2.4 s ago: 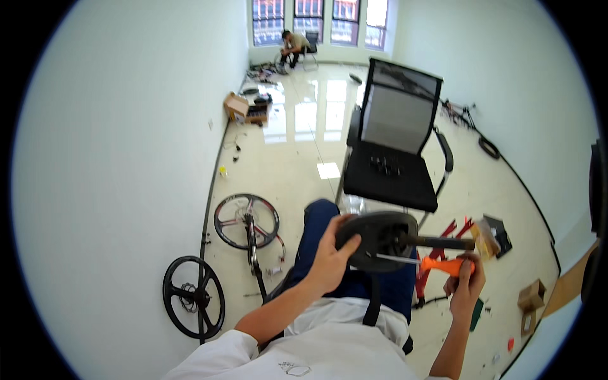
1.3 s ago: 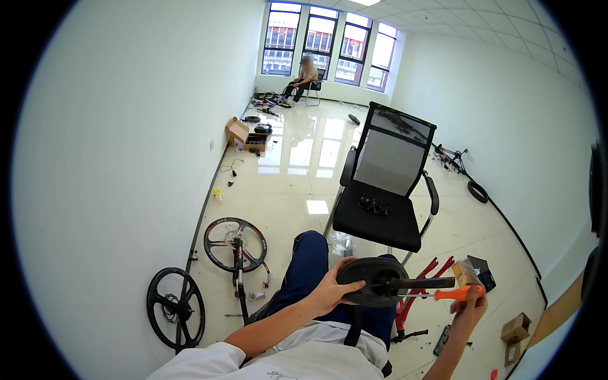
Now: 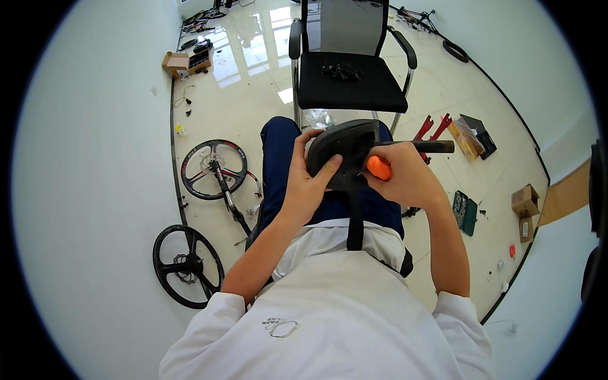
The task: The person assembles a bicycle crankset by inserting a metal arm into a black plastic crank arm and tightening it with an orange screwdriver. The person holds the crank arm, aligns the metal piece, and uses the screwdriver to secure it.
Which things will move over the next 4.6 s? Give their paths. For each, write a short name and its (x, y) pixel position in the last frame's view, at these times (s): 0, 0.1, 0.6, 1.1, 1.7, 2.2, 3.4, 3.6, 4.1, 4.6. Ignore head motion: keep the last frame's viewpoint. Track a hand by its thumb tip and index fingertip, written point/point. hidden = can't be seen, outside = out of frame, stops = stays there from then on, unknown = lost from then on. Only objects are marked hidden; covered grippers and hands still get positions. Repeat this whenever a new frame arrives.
orange-handled screwdriver: (377, 167) (372, 169) (361, 164) (363, 157) (368, 151) (468, 139) (429, 144) (425, 146) (424, 149) (414, 159)
left hand: (341, 156)/(324, 133) (343, 161)/(323, 134) (343, 168)/(325, 134) (338, 165)/(320, 135) (338, 164)/(318, 134) (330, 164)/(316, 132) (336, 165)/(332, 145) (335, 166)/(331, 146) (336, 166)/(332, 145) (334, 168)/(317, 139)
right hand: (370, 178)/(372, 170) (367, 179)/(370, 171) (359, 176)/(362, 168) (354, 173)/(355, 164) (352, 164)/(364, 159) (476, 115)/(471, 107) (471, 129)/(452, 121) (468, 130)/(449, 122) (468, 136)/(450, 124) (454, 148)/(445, 146)

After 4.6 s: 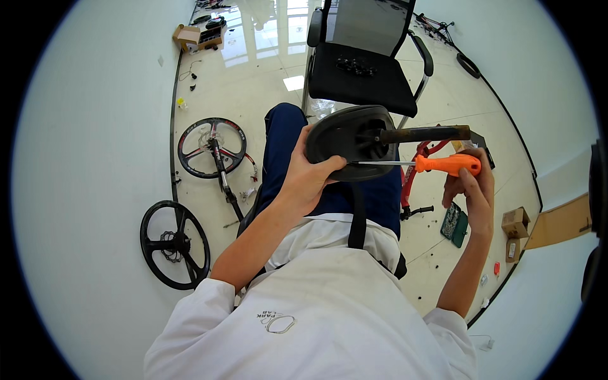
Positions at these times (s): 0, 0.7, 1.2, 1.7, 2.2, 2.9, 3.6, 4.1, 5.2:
black bicycle saddle with metal seat post: (359, 142) (359, 145) (359, 148) (360, 150) (358, 149) (355, 152) (359, 154) (360, 155) (360, 161)
orange-handled screwdriver: (427, 164) (420, 171) (415, 170) (409, 178) (411, 176) (405, 179) (421, 178) (415, 184) (419, 186)
left hand: (346, 161)/(331, 129) (351, 164)/(333, 132) (351, 166)/(333, 133) (349, 167)/(333, 132) (348, 165)/(331, 132) (348, 166)/(333, 133) (342, 162)/(337, 136) (342, 167)/(336, 139) (344, 172)/(338, 144)
right hand: (468, 161)/(458, 157) (461, 170)/(446, 172) (461, 164)/(451, 159) (450, 177)/(435, 174) (458, 171)/(437, 170) (441, 179)/(423, 183) (455, 184)/(443, 176) (449, 190)/(442, 179) (450, 205)/(454, 180)

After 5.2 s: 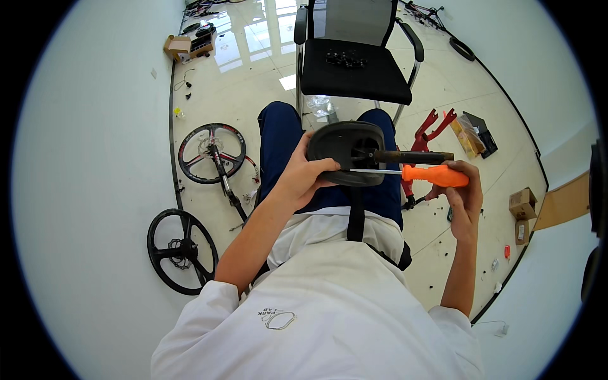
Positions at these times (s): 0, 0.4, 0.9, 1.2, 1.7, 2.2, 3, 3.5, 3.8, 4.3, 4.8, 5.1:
orange-handled screwdriver: (414, 173) (415, 173) (417, 174) (417, 173) (418, 174) (415, 173) (410, 180) (408, 181) (411, 184) (407, 183) stops
right hand: (448, 189)/(450, 163) (440, 184)/(447, 162) (444, 184)/(449, 162) (446, 183)/(450, 163) (446, 183)/(450, 164) (443, 181)/(446, 163) (446, 179)/(435, 177) (443, 183)/(434, 176) (442, 186)/(438, 178) (438, 192)/(437, 184) (444, 185)/(440, 179) (437, 188)/(433, 184)

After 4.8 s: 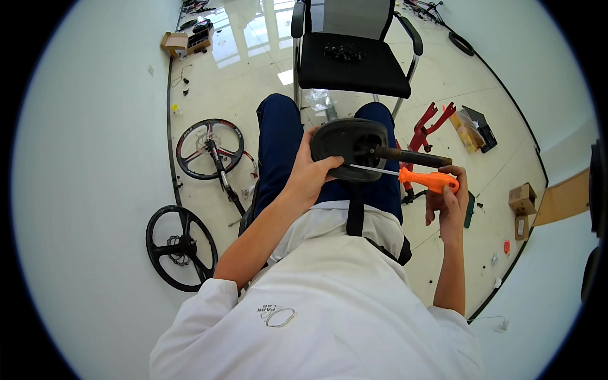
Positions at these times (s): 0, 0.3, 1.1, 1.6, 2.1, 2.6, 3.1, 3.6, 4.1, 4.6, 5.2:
black bicycle saddle with metal seat post: (356, 149) (355, 148) (354, 148) (355, 146) (357, 151) (358, 152) (362, 161) (373, 180) (376, 186) stops
orange-handled screwdriver: (409, 177) (405, 177) (403, 178) (401, 179) (403, 176) (404, 176) (403, 183) (407, 205) (407, 219) (400, 225) (399, 227)
left hand: (342, 161)/(327, 131) (339, 161)/(325, 130) (338, 159)/(324, 131) (336, 158)/(324, 130) (337, 160)/(329, 137) (333, 161)/(330, 137) (339, 168)/(338, 147) (346, 185)/(347, 160) (353, 192)/(349, 163) (353, 190)/(348, 164) (346, 190)/(347, 161)
right hand: (444, 179)/(440, 172) (437, 182)/(433, 177) (441, 181)/(434, 177) (434, 186)/(430, 181) (441, 177)/(435, 172) (439, 178)/(433, 176) (436, 188)/(431, 180) (436, 209)/(431, 203) (441, 228)/(432, 222) (420, 247)/(429, 234) (422, 243)/(424, 236)

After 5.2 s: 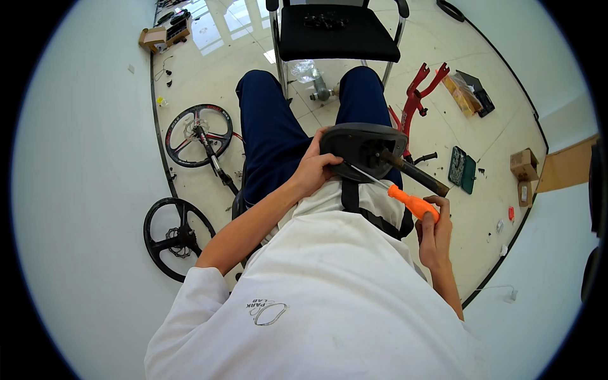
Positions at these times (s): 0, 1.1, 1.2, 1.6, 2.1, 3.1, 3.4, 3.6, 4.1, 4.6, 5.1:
left hand: (338, 158)/(336, 128) (346, 161)/(337, 130) (346, 160)/(336, 130) (346, 158)/(335, 132) (338, 158)/(336, 131) (340, 162)/(337, 132) (349, 158)/(337, 132) (348, 156)/(336, 133) (346, 152)/(334, 135) stops
right hand: (424, 212)/(426, 203) (428, 205)/(422, 203) (426, 205)/(420, 204) (428, 202)/(417, 207) (414, 217)/(416, 203) (425, 201)/(405, 221) (432, 197)/(408, 214) (425, 197)/(402, 212) (419, 209)/(417, 207) (423, 203)/(404, 209) (422, 204)/(418, 205)

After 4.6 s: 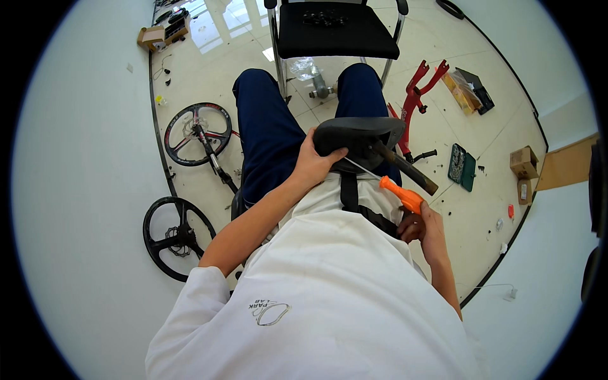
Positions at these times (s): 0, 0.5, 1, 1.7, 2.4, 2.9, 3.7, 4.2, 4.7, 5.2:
left hand: (346, 151)/(333, 132) (346, 147)/(334, 134) (347, 153)/(336, 133) (341, 146)/(334, 131) (345, 152)/(337, 135) (344, 149)/(335, 132) (332, 149)/(332, 130) (350, 156)/(337, 133) (345, 148)/(338, 134) (339, 153)/(337, 135)
right hand: (423, 201)/(404, 207) (422, 202)/(418, 202) (426, 197)/(402, 218) (416, 208)/(411, 210) (412, 212)/(416, 199) (418, 200)/(406, 220) (403, 213)/(409, 198) (423, 196)/(396, 214) (406, 217)/(414, 196) (424, 197)/(403, 225)

